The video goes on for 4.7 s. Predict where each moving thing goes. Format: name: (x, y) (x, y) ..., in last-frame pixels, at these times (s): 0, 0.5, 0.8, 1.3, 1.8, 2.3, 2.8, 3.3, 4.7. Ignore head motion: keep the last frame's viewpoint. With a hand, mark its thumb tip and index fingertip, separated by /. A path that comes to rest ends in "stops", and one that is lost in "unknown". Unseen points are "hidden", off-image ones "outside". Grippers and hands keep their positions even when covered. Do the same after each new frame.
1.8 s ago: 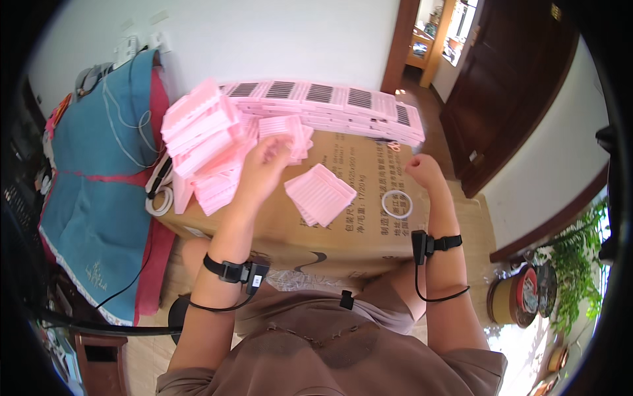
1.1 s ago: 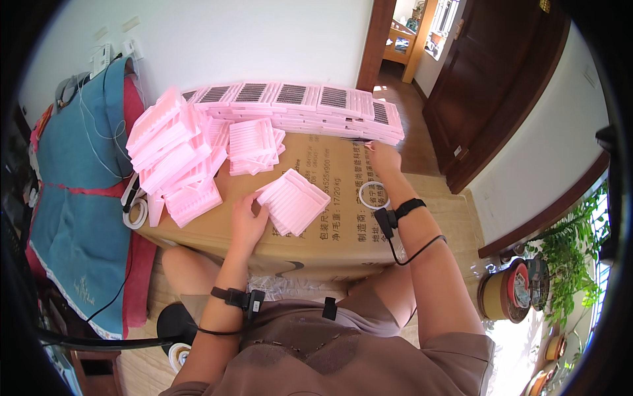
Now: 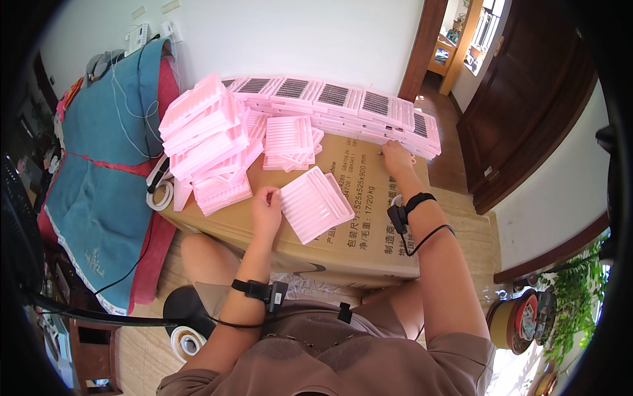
pink ribbed plastic tray: (314, 204) (304, 199) (312, 208) (320, 229) (315, 206) (316, 215) (322, 218) (321, 220) (313, 212)
metal tweezers with purple grip: hidden (403, 144) (414, 187) (395, 179) (354, 220) (361, 201) (318, 215) (319, 215) (312, 197)
left hand: (279, 191)/(279, 192) (269, 183)/(272, 187) (278, 186)/(280, 190) (297, 194)/(299, 197) (262, 198)/(305, 180) (301, 208)/(304, 182) (293, 202)/(312, 186) (293, 200)/(315, 187) (283, 190)/(306, 178)
right hand: (386, 153)/(384, 149) (399, 149)/(406, 147) (408, 198)/(411, 193) (381, 180)/(383, 182) (348, 196)/(344, 203) (356, 207)/(360, 198) (319, 217)/(319, 212) (318, 217)/(320, 213) (313, 200)/(315, 199)

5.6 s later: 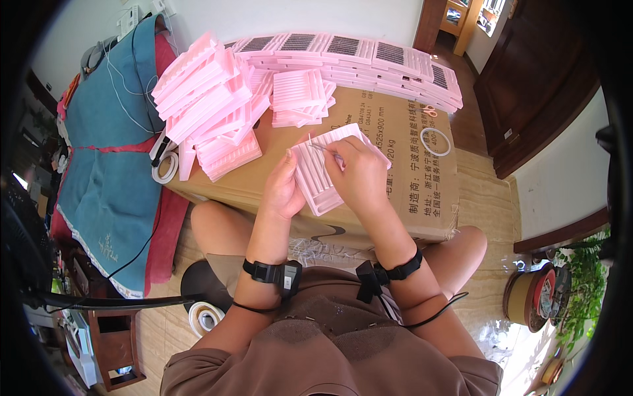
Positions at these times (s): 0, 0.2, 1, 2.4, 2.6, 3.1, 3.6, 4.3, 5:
pink ribbed plastic tray: (328, 167) (328, 168) (325, 167) (312, 159) (322, 166) (320, 165) stops
metal tweezers with purple grip: (329, 152) (329, 157) (330, 161) (355, 191) (331, 163) (336, 177) (328, 174) (340, 179) (347, 164)
left hand: (289, 145)/(314, 133) (289, 146)/(314, 132) (286, 144)/(312, 130) (271, 140)/(293, 126) (287, 144)/(309, 130) (284, 143)/(307, 129) (279, 143)/(304, 126) stops
right hand: (330, 154)/(333, 153) (330, 158)/(333, 158) (330, 163)/(332, 163) (343, 202)/(341, 200) (327, 167)/(329, 162) (328, 190)/(328, 188) (324, 179)/(329, 173) (335, 182)/(338, 179) (341, 169)/(342, 169)

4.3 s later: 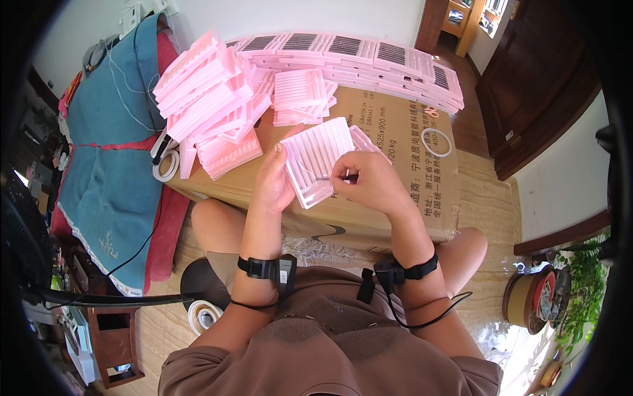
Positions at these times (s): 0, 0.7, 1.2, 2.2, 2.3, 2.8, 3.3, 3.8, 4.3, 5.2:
metal tweezers with purple grip: (340, 178) (347, 164) (342, 147) (344, 145) (343, 145) (343, 156) (343, 152) (349, 140) (352, 164) (354, 145)
left hand: (281, 140)/(305, 126) (277, 140)/(302, 128) (285, 144)/(310, 133) (281, 144)/(306, 133) (282, 144)/(307, 133) (280, 143)/(305, 131) (281, 142)/(306, 131) (280, 142)/(305, 131) (276, 143)/(301, 131) (281, 148)/(305, 139)
right hand: (335, 181)/(338, 178) (341, 169)/(342, 168) (340, 147)/(344, 147) (341, 146)/(345, 147) (340, 145)/(345, 147) (342, 152)/(347, 154) (341, 153)/(347, 155) (345, 140)/(351, 139) (349, 159)/(353, 161) (353, 147)/(356, 148)

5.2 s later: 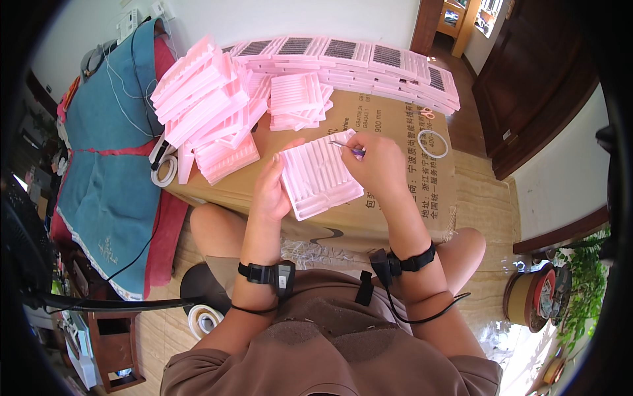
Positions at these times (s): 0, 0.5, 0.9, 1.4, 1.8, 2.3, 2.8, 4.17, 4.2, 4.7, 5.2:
pink ribbed plastic tray: (319, 174) (320, 199) (323, 198) (332, 197) stops
metal tweezers with purple grip: (350, 148) (340, 173) (344, 171) (342, 163) (340, 166) (346, 160) (345, 163) (374, 167) (366, 161) (336, 170) (337, 172)
left hand: (278, 152)/(301, 143) (306, 168)/(314, 162) (313, 173)/(321, 166) (317, 172)/(324, 165) (319, 173)/(328, 166) (319, 172)/(329, 165) (318, 173)/(329, 164) (318, 174)/(328, 164) (318, 174)/(328, 164) stops
right hand: (349, 150)/(352, 151) (337, 173)/(340, 172) (341, 171)/(341, 170) (341, 163)/(341, 161) (341, 167)/(342, 167) (344, 161)/(344, 160) (345, 162)/(346, 163) (364, 184)/(360, 171) (362, 183)/(357, 167) (331, 181)/(331, 171) (336, 180)/(340, 175)

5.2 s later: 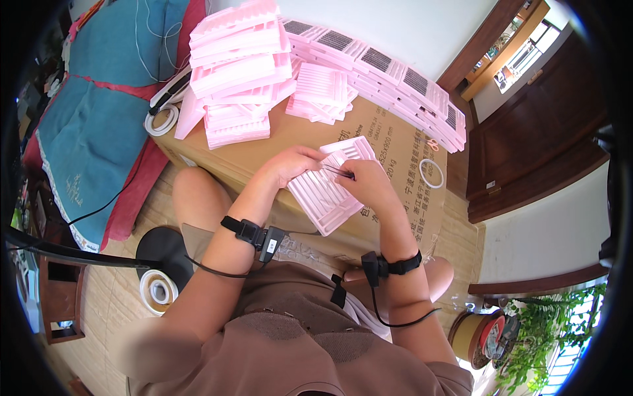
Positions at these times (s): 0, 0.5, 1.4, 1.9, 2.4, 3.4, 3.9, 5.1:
pink ribbed plastic tray: (326, 193) (313, 163) (324, 172) (324, 147) (358, 153) (387, 130) stops
pink ribbed plastic tray: (358, 153) (358, 153) (358, 153) (358, 153) (358, 153) (358, 153) (377, 150) (361, 198)
metal tweezers with purple grip: (341, 173) (366, 238) (334, 164) (365, 227) (402, 162) (414, 156) (374, 167) (356, 170)
left hand: (319, 167)/(327, 159) (300, 142)/(309, 133) (313, 148)/(323, 139) (301, 126)/(307, 114) (330, 138)/(340, 130) (310, 143)/(324, 138) (305, 134)/(314, 129) (318, 161)/(347, 152)
right hand: (339, 180)/(342, 177) (360, 241)/(357, 232) (326, 175)/(336, 171) (358, 243)/(364, 235) (390, 159)/(389, 173) (400, 152)/(399, 161) (367, 176)/(369, 182) (351, 168)/(352, 166)

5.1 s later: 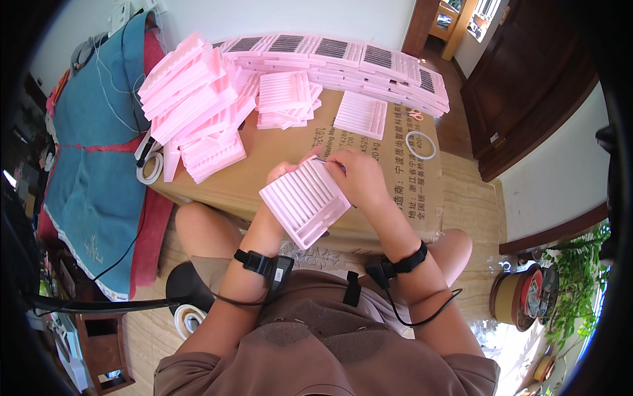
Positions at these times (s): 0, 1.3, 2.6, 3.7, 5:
pink ribbed plastic tray: (305, 202) (285, 197) (285, 205) (331, 220) (327, 169)
metal tweezers with purple grip: (336, 164) (340, 180) (326, 171) (366, 180) (446, 157)
left hand: (295, 167)/(323, 150) (294, 165)/(325, 148) (296, 165)/(328, 150) (292, 157)/(315, 142) (318, 174)/(312, 154)
right hand: (330, 164)/(332, 162) (338, 178)/(339, 179) (323, 171)/(325, 171) (366, 180)/(367, 179) (440, 163)/(443, 160)

